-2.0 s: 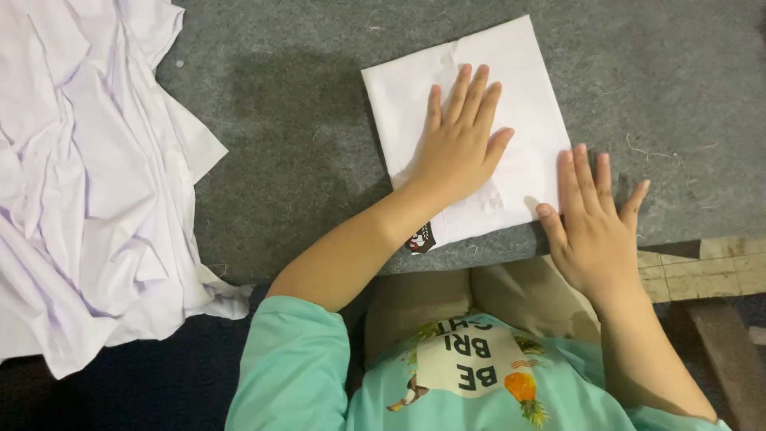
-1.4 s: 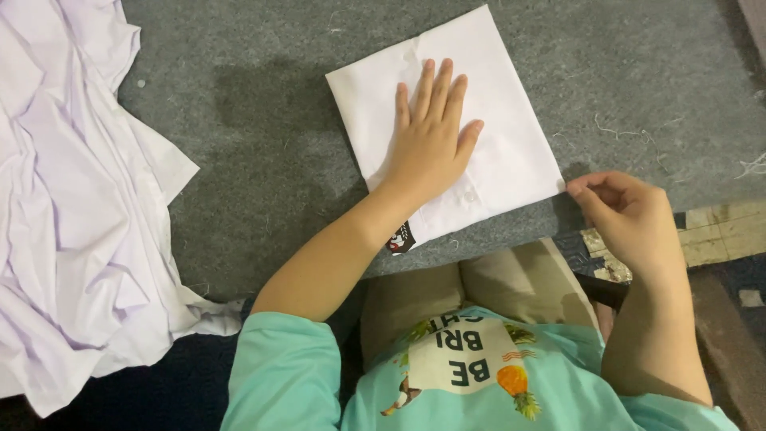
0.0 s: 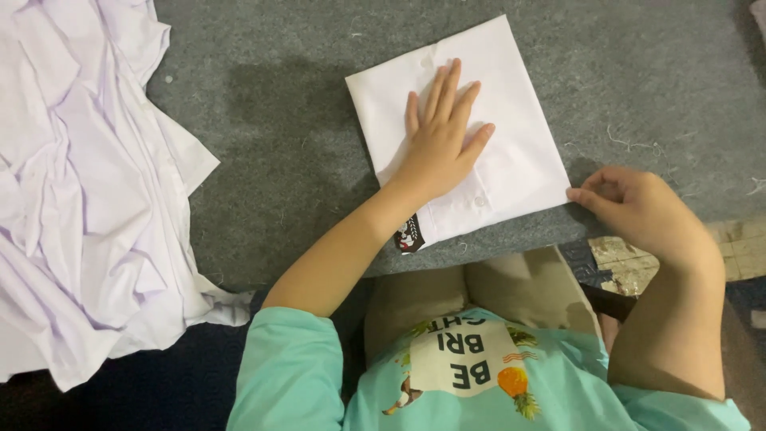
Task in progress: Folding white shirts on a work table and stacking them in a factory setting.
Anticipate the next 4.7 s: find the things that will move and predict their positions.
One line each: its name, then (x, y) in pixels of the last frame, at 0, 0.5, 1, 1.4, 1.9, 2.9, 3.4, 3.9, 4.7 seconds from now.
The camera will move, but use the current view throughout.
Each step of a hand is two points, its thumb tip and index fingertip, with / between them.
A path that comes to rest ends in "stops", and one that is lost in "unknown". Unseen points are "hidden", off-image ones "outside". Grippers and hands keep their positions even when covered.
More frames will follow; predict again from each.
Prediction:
folded white shirt: (457, 132) (452, 136) (424, 133) (474, 138) (465, 146) outside outside outside hidden
left hand: (489, 127)/(479, 84) (367, 184)/(369, 172) (362, 112)/(370, 128) (571, 119)/(550, 133) (387, 158)/(368, 158) outside outside outside (122, 170)/(72, 169)
right hand: (571, 192)/(579, 208) (545, 172)/(543, 170) (508, 226)/(498, 192) (595, 147)/(559, 151) (548, 118)/(554, 117) outside outside unknown

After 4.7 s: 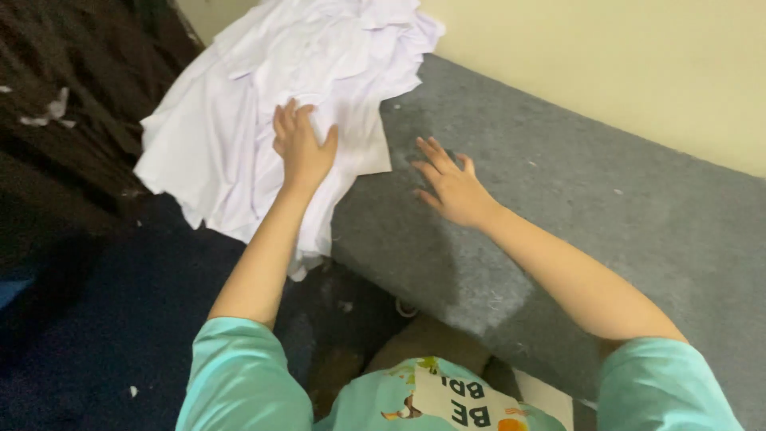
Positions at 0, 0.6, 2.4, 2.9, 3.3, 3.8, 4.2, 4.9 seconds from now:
unbuttoned white shirt: (293, 96) (293, 96) outside (551, 229) (546, 252) (561, 243) (543, 234) (609, 137)
left hand: (335, 131)/(313, 113) (293, 135)/(292, 129) outside (401, 202)/(396, 209) (394, 240)/(391, 193) (414, 150)/(434, 143) (398, 206)/(367, 215) outside
right hand: (415, 193)/(416, 169) (337, 175)/(331, 163) outside (714, 374)/(710, 368) outside outside (754, 408)/(747, 399) outside

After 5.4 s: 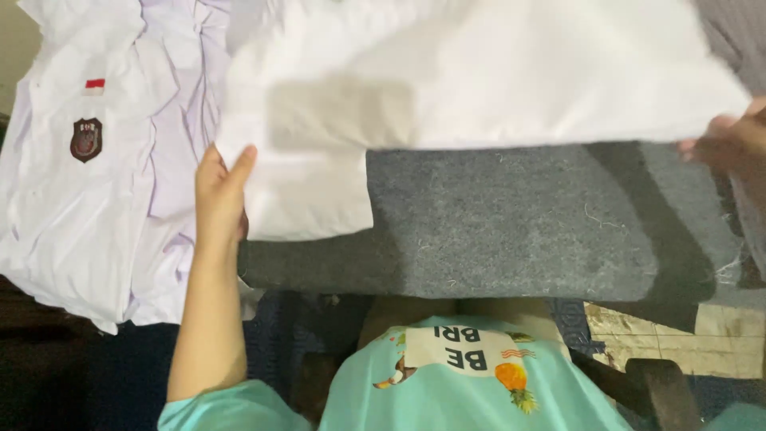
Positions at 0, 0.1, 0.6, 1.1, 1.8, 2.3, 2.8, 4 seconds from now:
unbuttoned white shirt: (461, 78) (443, 120) (456, 170) (449, 178) (446, 179) (456, 173) (462, 168) (466, 163)
left hand: (252, 149)/(244, 128) (274, 194)/(262, 181) (286, 284)/(300, 278) (274, 226)/(252, 212) (288, 184)/(264, 140) (249, 144)/(266, 125) (278, 140)/(269, 136) (314, 20)/(307, 38)
right hand: (696, 138)/(708, 144) (667, 171)/(672, 169) (668, 257)/(677, 225) (660, 253)/(663, 284) (667, 240)/(669, 255) (640, 184)/(624, 159) (656, 162)/(655, 166) (568, 67)/(577, 101)

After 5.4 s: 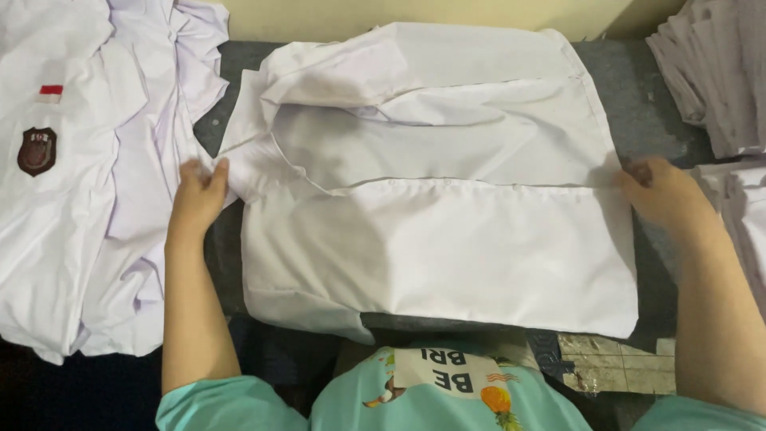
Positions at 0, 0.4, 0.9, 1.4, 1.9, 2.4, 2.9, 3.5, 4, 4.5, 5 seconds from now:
unbuttoned white shirt: (433, 186) (431, 184) (430, 187) (431, 205) (428, 207) (429, 195) stops
left hand: (230, 162)/(208, 164) (246, 170)/(231, 171) (253, 197)/(212, 184) (238, 228)/(238, 249) (244, 264)/(234, 291) (249, 251)/(243, 258) (235, 186)/(225, 186) (250, 187)/(215, 170) (308, 187)/(309, 182) (351, 200)/(355, 178) (465, 252)/(462, 209)
right hand: (611, 173)/(630, 174) (628, 194)/(637, 198) (647, 230)/(655, 244) (627, 310)/(637, 333) (638, 322)/(634, 329) (658, 289)/(657, 295) (620, 172)/(630, 178) (614, 176)/(637, 169) (586, 197)/(597, 193) (581, 204)/(581, 178) (490, 234)/(501, 200)

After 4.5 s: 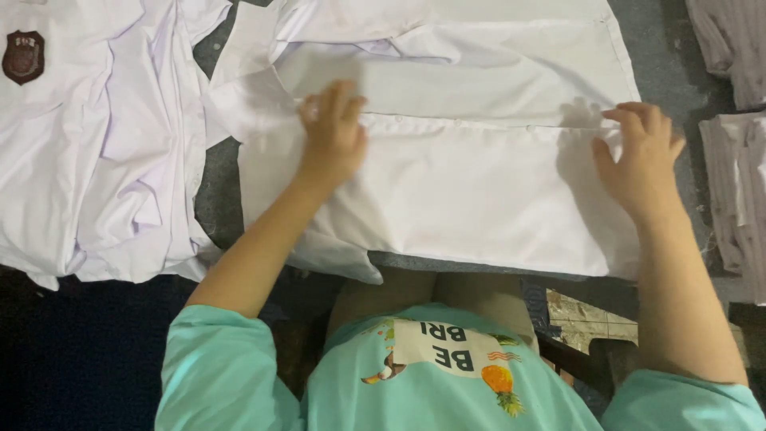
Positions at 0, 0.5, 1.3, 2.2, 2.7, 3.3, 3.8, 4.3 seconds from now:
left hand: (361, 133)/(367, 107) (476, 192)/(475, 149) (493, 132)/(491, 123) (474, 104)/(480, 97) (470, 99)/(486, 92) (542, 197)/(550, 154) stops
right hand: (599, 147)/(601, 119) (503, 172)/(516, 140) (525, 141)/(534, 130) (525, 160)/(521, 150) (595, 164)/(592, 165) (552, 173)/(560, 142) (672, 152)/(685, 140) (656, 149)/(693, 136)

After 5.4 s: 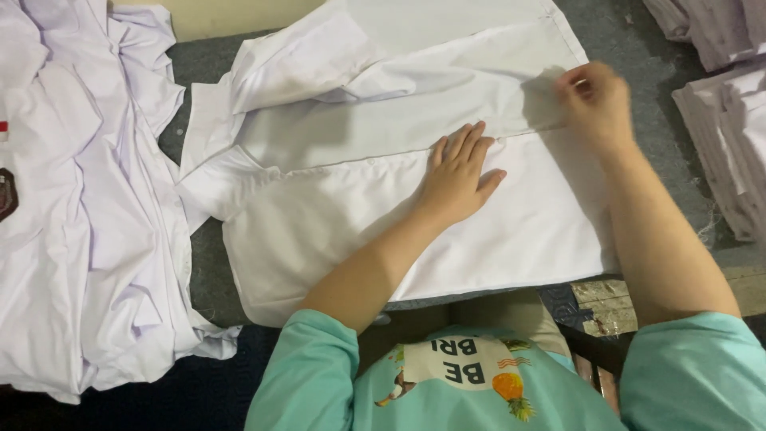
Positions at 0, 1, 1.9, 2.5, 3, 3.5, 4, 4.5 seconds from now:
left hand: (501, 174)/(490, 142) (502, 159)/(488, 123) (528, 200)/(519, 148) (527, 200)/(511, 145) (518, 197)/(510, 148) (525, 206)/(517, 161) (370, 221)/(352, 187) (323, 219)/(297, 192)
right hand: (567, 86)/(566, 86) (590, 76)/(609, 76) (582, 151)/(598, 119) (541, 205)/(558, 166) (503, 223)/(533, 179) (557, 196)/(594, 163) (504, 216)/(512, 175) (508, 214)/(515, 172)

